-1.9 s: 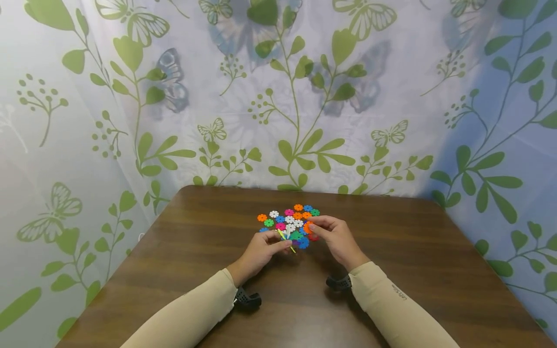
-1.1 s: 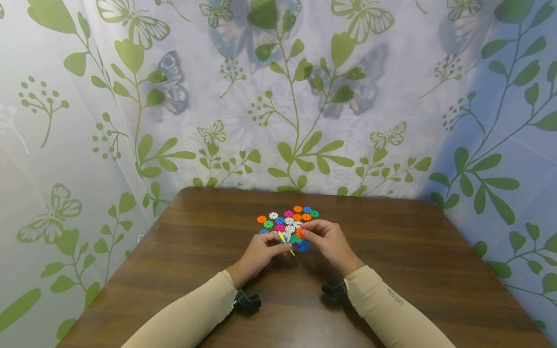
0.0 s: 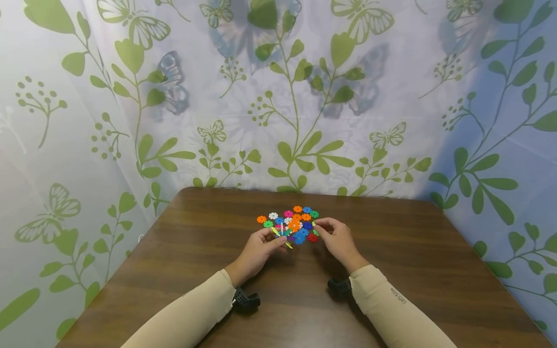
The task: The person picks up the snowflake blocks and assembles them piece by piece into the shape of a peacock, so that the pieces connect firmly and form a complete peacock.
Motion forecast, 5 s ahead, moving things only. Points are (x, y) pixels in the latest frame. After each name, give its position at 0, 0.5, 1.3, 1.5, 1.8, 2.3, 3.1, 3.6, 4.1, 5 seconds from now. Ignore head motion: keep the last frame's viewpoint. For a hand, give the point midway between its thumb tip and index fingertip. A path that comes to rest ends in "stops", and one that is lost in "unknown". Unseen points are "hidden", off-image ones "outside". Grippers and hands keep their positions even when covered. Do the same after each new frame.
multicolored snowflake block assembly: (285, 234) (284, 232) (284, 233) (284, 233) (285, 235) (285, 236) (291, 245) (293, 249) stops
orange snowflake block: (294, 224) (293, 223) (293, 225) (294, 226) (295, 227) (295, 227) (301, 239) (305, 246) stops
light green snowflake block: hidden hidden hidden hidden (317, 238) (318, 240) (312, 227) (302, 231) (300, 233) (298, 235)
left hand: (289, 239) (287, 236) (288, 236) (288, 238) (289, 239) (289, 239) (293, 247) (295, 249) stops
right hand: (318, 225) (315, 243) (316, 244) (317, 244) (317, 243) (318, 244) (317, 224) (307, 229) (305, 231) (304, 233)

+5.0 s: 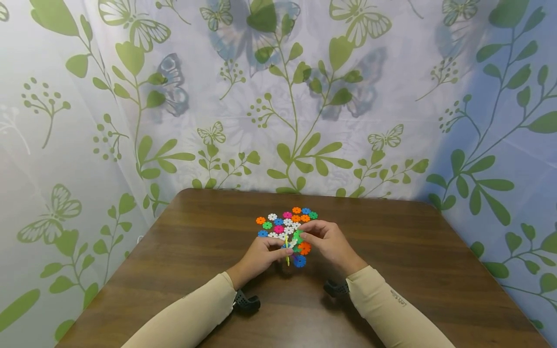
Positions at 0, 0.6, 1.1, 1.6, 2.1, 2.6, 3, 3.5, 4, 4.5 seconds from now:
multicolored snowflake block assembly: (292, 250) (292, 250) (289, 239) (288, 238) (288, 238) (287, 239) (288, 242) (291, 249) (293, 256) (293, 257)
orange snowflake block: (305, 248) (304, 249) (298, 237) (297, 235) (296, 236) (296, 238) (297, 242) (300, 251) (303, 259) (304, 261)
light green snowflake block: (297, 236) (297, 237) (290, 228) (289, 226) (289, 224) (289, 226) (292, 229) (299, 237) (303, 246) (304, 248)
red snowflake block: (307, 245) (307, 245) (307, 245) (306, 247) (306, 248) (309, 253) (310, 247) (307, 226) (296, 234) (295, 237)
left hand: (296, 252) (295, 251) (291, 240) (290, 239) (289, 238) (290, 240) (291, 241) (294, 248) (298, 254) (299, 256)
right hand: (303, 233) (302, 234) (311, 229) (307, 250) (307, 254) (308, 257) (310, 249) (313, 225) (302, 231) (300, 235)

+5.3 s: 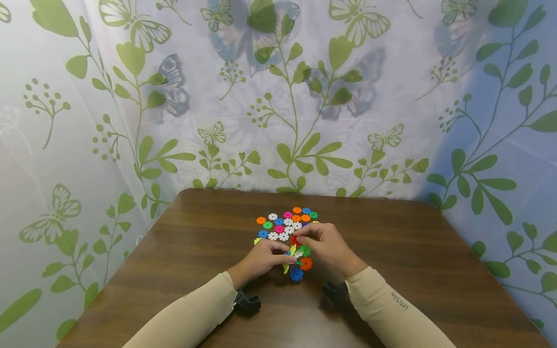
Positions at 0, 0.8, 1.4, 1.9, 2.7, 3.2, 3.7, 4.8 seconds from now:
multicolored snowflake block assembly: (295, 259) (294, 252) (288, 236) (279, 227) (273, 232) (273, 232) (273, 232) (269, 228)
orange snowflake block: (305, 264) (307, 255) (298, 235) (290, 223) (277, 222) (278, 223) (277, 222) (272, 217)
light green snowflake block: (305, 250) (297, 235) (291, 225) (279, 216) (265, 223) (266, 224) (265, 224) (259, 221)
red snowflake block: (295, 240) (293, 235) (277, 224) (266, 217) (256, 233) (257, 235) (256, 236) (253, 233)
dark green snowflake block: hidden hidden hidden hidden (305, 249) (311, 254) (305, 241) (298, 237)
left hand: (300, 258) (298, 251) (290, 239) (281, 230) (282, 231) (283, 232) (283, 233) (279, 227)
right hand: (299, 239) (298, 230) (307, 224) (308, 236) (305, 252) (310, 254) (307, 241) (302, 239)

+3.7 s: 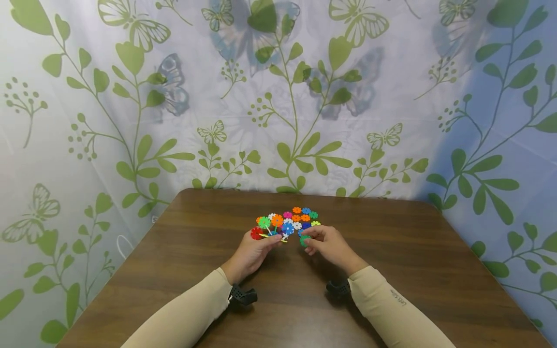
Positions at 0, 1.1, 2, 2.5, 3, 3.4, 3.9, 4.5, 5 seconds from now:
red snowflake block: (256, 234) (253, 231) (254, 231) (255, 233) (254, 228) stops
dark green snowflake block: (305, 240) (298, 235) (297, 239) (296, 239) (294, 237) (292, 237) (290, 237) (291, 240) (291, 243)
light blue snowflake block: (302, 232) hidden hidden hidden hidden hidden hidden (310, 242) (311, 246)

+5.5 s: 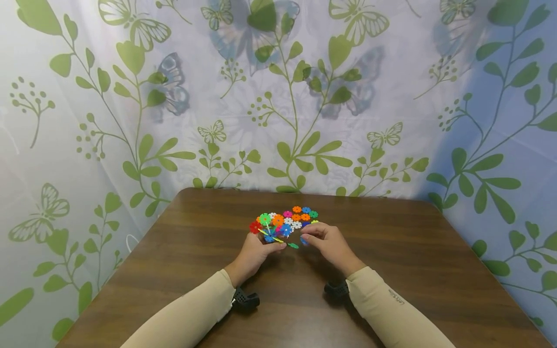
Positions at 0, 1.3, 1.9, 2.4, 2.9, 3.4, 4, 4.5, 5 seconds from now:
light blue snowflake block: (305, 241) (296, 242) (295, 240) (297, 241) (298, 242) (299, 243) (297, 244) (294, 246) (293, 247)
yellow snowflake block: (315, 222) (315, 222) (315, 222) (316, 223) (316, 223) (318, 226) (313, 234) (299, 238) (297, 240)
right hand: (305, 236) (299, 241) (300, 236) (315, 226) (317, 223) (318, 226) (315, 234) (304, 239) (302, 241)

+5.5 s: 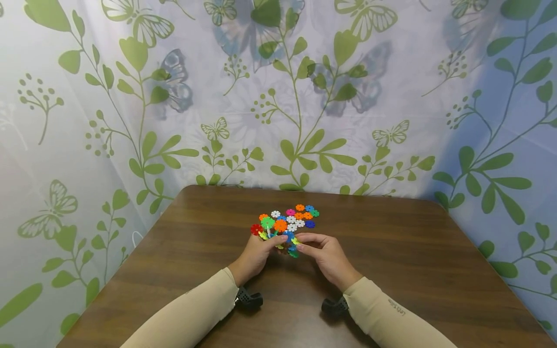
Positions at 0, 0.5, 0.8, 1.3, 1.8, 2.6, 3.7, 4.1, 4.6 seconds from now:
dark blue snowflake block: (310, 224) (310, 224) (310, 224) (310, 224) (310, 224) (310, 224) (310, 226) (312, 234) (310, 242)
right hand: (301, 243) (298, 243) (299, 242) (299, 242) (299, 242) (317, 229) (311, 227) (311, 235) (310, 241)

